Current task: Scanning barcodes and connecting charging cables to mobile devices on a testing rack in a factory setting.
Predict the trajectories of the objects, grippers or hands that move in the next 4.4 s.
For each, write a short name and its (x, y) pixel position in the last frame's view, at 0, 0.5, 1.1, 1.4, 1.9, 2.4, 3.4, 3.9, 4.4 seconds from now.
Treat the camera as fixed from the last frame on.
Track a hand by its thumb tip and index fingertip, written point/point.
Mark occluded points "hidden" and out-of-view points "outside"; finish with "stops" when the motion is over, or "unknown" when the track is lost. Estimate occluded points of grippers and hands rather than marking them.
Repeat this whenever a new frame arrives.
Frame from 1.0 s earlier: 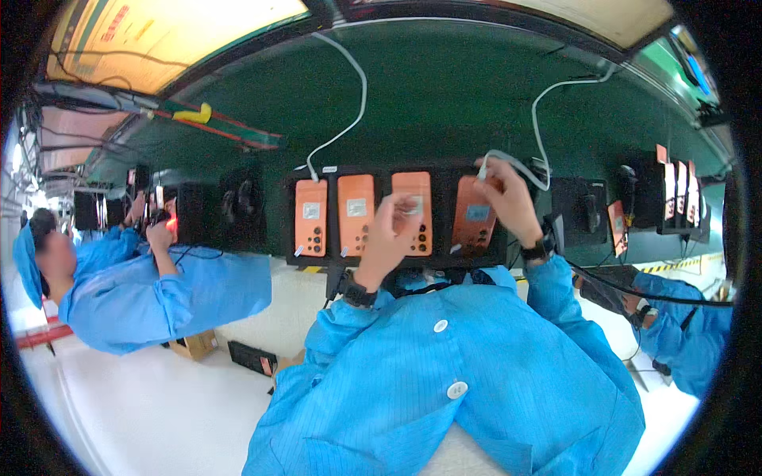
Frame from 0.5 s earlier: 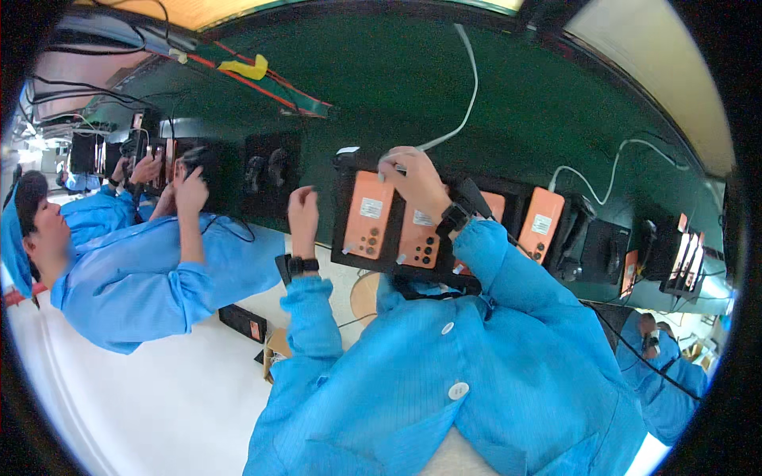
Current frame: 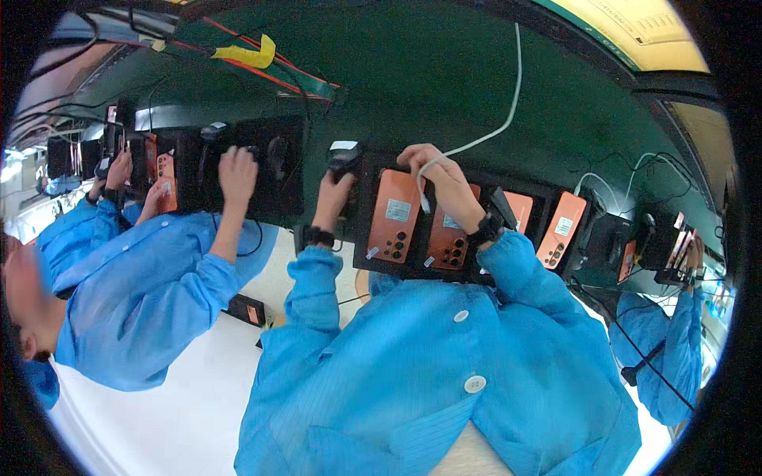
orange smartphone: (394, 217) (394, 217) (394, 217) (394, 217) (394, 217) (394, 217) (392, 222) (378, 225) (377, 184)
white charging cable: (507, 121) (498, 142) (506, 130) (506, 132) (507, 136) (493, 129) (539, 186) (531, 200) (489, 108)
black handheld barcode scanner: (342, 161) (347, 250) (366, 258) (372, 252) (335, 205) (355, 152) (366, 181) (366, 181) hidden
left hand: (351, 174)/(348, 170) (362, 260)/(357, 260) (381, 266)/(375, 271) (382, 263)/(377, 268) (353, 215)/(346, 219) (354, 166)/(351, 160) (424, 235)/(373, 211) (421, 242)/(362, 218) (400, 171)/(351, 144)
right hand: (424, 163)/(414, 168) (416, 197)/(410, 186) (404, 203)/(404, 179) (405, 204)/(405, 180) (405, 203)/(406, 178) (407, 210)/(405, 188) (414, 231)/(406, 220) (388, 257)/(386, 242) (461, 207)/(457, 191)

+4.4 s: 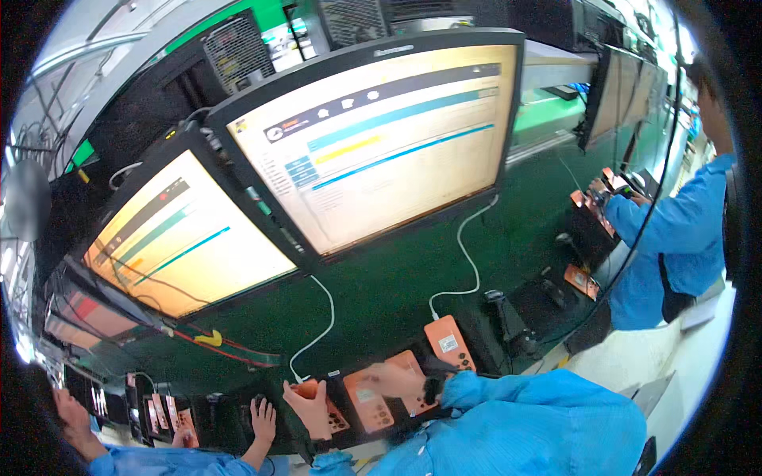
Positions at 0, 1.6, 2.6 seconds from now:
orange smartphone: (319, 402) (320, 405) (335, 392)
left hand: (321, 387)/(287, 383) (299, 388)/(289, 391) (310, 379)/(301, 382)
right hand: (362, 386)/(361, 379) (451, 337)/(456, 321) (463, 326)/(470, 309)

